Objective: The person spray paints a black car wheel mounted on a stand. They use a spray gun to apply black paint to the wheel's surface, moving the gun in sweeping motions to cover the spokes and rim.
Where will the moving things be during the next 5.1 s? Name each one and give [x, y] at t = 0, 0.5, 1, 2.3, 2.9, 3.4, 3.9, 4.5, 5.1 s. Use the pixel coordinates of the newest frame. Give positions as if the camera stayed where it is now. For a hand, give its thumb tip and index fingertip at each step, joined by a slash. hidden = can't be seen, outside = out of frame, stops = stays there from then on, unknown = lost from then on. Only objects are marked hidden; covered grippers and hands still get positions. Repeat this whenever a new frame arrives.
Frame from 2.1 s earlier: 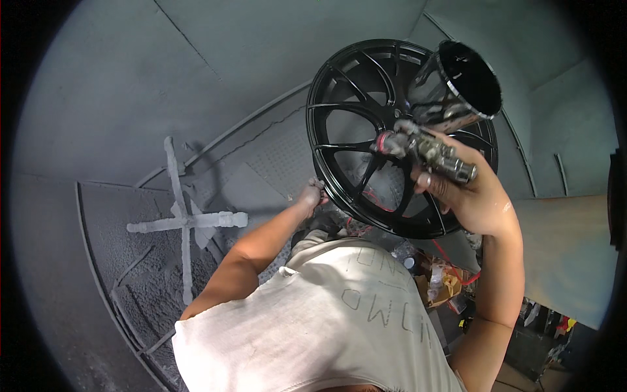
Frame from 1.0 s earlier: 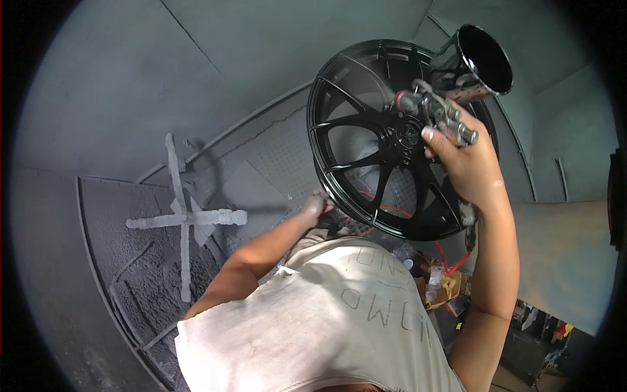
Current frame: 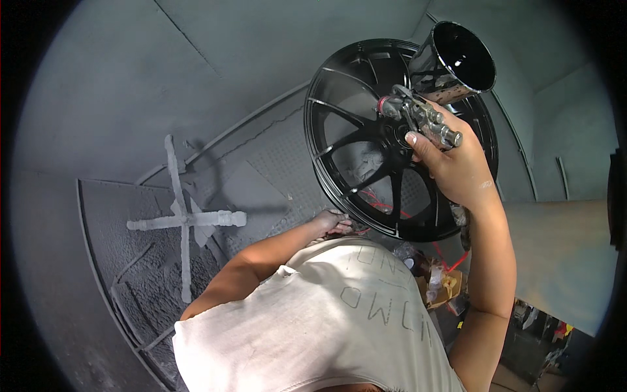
spray gun with paint cup: [424, 108] [437, 97] [428, 140] [535, 141] [534, 128] [533, 127] [534, 131] [537, 137] [535, 141]
left hand: [346, 215]/[348, 219] [346, 215]/[349, 218] [342, 211]/[343, 211] [314, 169]/[319, 172] [323, 205]/[331, 207] [320, 200]/[324, 203] [314, 183]/[322, 184] [331, 212]/[334, 214] [317, 188]/[325, 189]
right hand: [411, 139]/[408, 106] [421, 121]/[423, 93] [414, 179]/[410, 136] [521, 143]/[519, 144] [517, 128]/[515, 127] [515, 127]/[514, 131] [517, 130]/[514, 127] [520, 135]/[517, 132] [517, 142]/[517, 133]

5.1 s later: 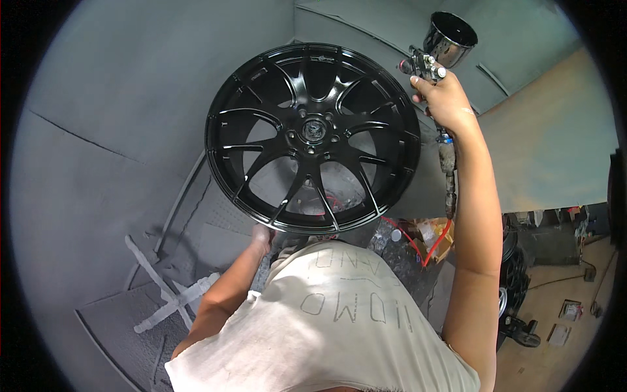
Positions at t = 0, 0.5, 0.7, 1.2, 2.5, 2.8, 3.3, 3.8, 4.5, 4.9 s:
spray gun with paint cup: [430, 67] [428, 69] [428, 68] [432, 74] [449, 92] [443, 96] [445, 97] [469, 106] [478, 184] [469, 209]
left hand: [268, 219]/[276, 216] [293, 238]/[297, 233] [277, 228]/[282, 226] [263, 218]/[270, 217] [252, 205]/[258, 204] [272, 224]/[280, 225] [252, 215]/[258, 217] [233, 180]/[239, 177] [356, 238]/[359, 235] [349, 258]/[350, 255]
right hand: [411, 80]/[408, 71] [411, 82]/[408, 74] [411, 80]/[408, 71] [415, 86]/[411, 77] [432, 104]/[430, 94] [426, 109]/[425, 102] [428, 109]/[426, 103] [454, 120]/[452, 111] [466, 201]/[466, 196] [458, 230]/[456, 218]

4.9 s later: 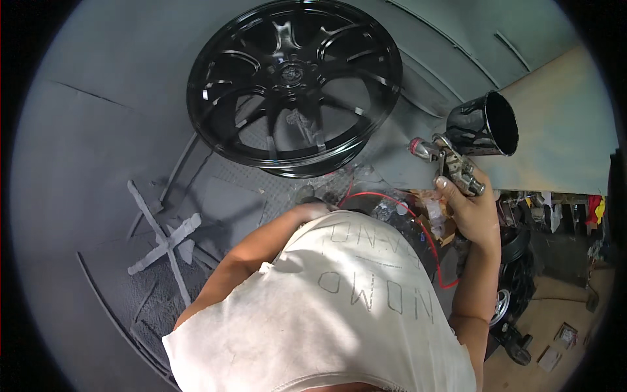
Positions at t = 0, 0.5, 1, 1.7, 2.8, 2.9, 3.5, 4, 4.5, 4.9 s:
black car wheel: [293, 77] [293, 77] [293, 77] [293, 77] [349, 61] [349, 64] [350, 66] [347, 61] stops
spray gun with paint cup: [455, 159] [405, 183] [472, 165] [437, 206] [482, 103] [492, 88] [486, 63] [484, 31] [453, 34] [457, 22]
left hand: [336, 218]/[340, 216] [306, 211]/[306, 213] [291, 180]/[297, 181] [335, 225]/[337, 218] [314, 171]/[320, 169] [306, 166]/[313, 167] [283, 151]/[287, 148] [332, 192]/[332, 194] [316, 175]/[322, 174] [314, 176]/[319, 175]
right hand: [437, 182]/[439, 169] [397, 209]/[395, 176] [455, 174]/[458, 161] [429, 229]/[425, 209] [480, 157]/[468, 108] [489, 134]/[474, 87] [482, 94]/[471, 72] [479, 60]/[471, 48] [448, 66]/[432, 43] [450, 45]/[444, 38]

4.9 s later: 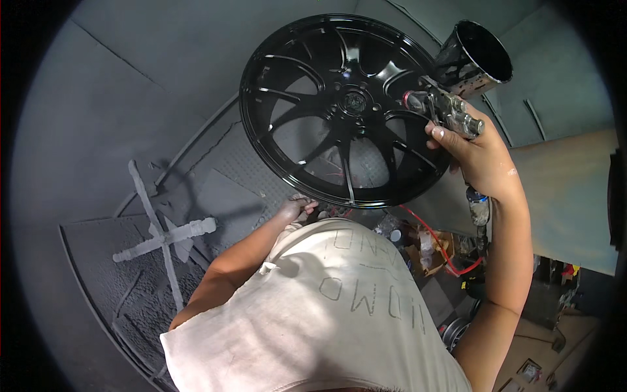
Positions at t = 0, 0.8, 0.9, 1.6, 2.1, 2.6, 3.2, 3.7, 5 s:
spray gun with paint cup: [447, 105] [466, 113] [477, 95] [469, 92] [497, 86] [472, 92] [490, 88] [465, 93] [463, 97]
left hand: [309, 199]/[313, 199] [307, 196]/[315, 199] [311, 196]/[319, 199] [292, 192]/[299, 191] [262, 164]/[271, 164] [289, 192]/[295, 194] [275, 175]/[282, 173] [268, 174]/[276, 174] [281, 185]/[289, 183]
right hand: [434, 127]/[432, 117] [454, 137]/[452, 119] [463, 115]/[463, 104] [457, 110]/[456, 104] [482, 94]/[481, 85] [456, 106]/[458, 104] [476, 98]/[475, 86] [450, 109]/[449, 103] [447, 110]/[448, 108]

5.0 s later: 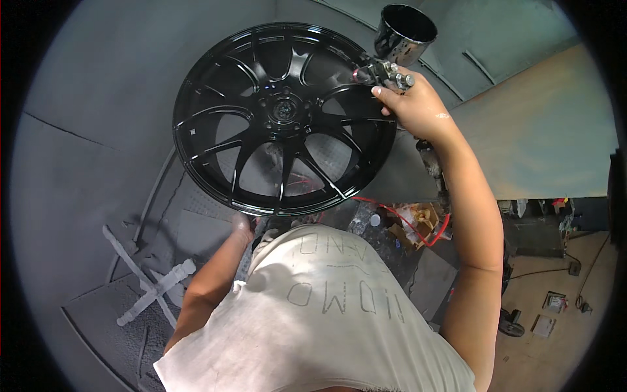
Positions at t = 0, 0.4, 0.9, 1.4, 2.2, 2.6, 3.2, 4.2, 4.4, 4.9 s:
spray gun with paint cup: [389, 73] [416, 62] [380, 75] [414, 56] [402, 67] [396, 64] [413, 70] [415, 187] [426, 160] [357, 192]
left hand: [245, 207]/[251, 203] [251, 210]/[259, 208] [235, 199]/[241, 196] [252, 211]/[260, 207] [259, 214]/[269, 211] [242, 202]/[248, 201] [226, 188]/[231, 185] [232, 203]/[236, 201] [239, 198]/[242, 197] [261, 207]/[265, 206]
right hand: [375, 91]/[377, 88] [401, 76]/[399, 65] [367, 96]/[367, 93] [401, 71]/[399, 55] [392, 82]/[393, 63] [381, 83]/[381, 68] [397, 83]/[397, 71] [403, 199]/[405, 190] [418, 182]/[414, 169] [364, 232]/[346, 201]

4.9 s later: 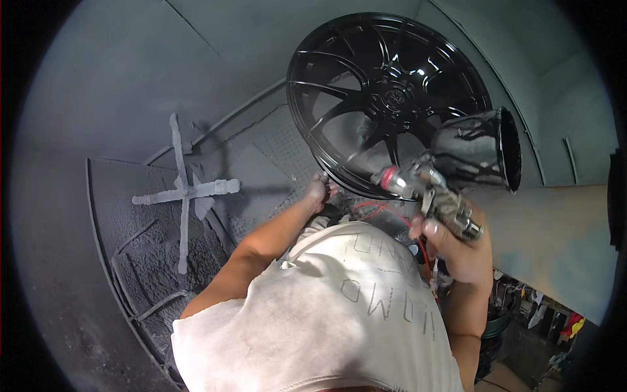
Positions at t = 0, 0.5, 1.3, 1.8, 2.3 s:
spray gun with paint cup: [436, 188] [474, 204] [441, 233] [478, 224] [469, 226]
left hand: [326, 174]/[330, 176] [336, 187]/[340, 189] [343, 188]/[343, 188] [314, 165]/[317, 165] [336, 183]/[340, 183]
right hand: [425, 225]/[420, 193] [455, 227]/[463, 208] [424, 261]/[435, 232] [461, 243]/[464, 238] [451, 247]/[464, 228]

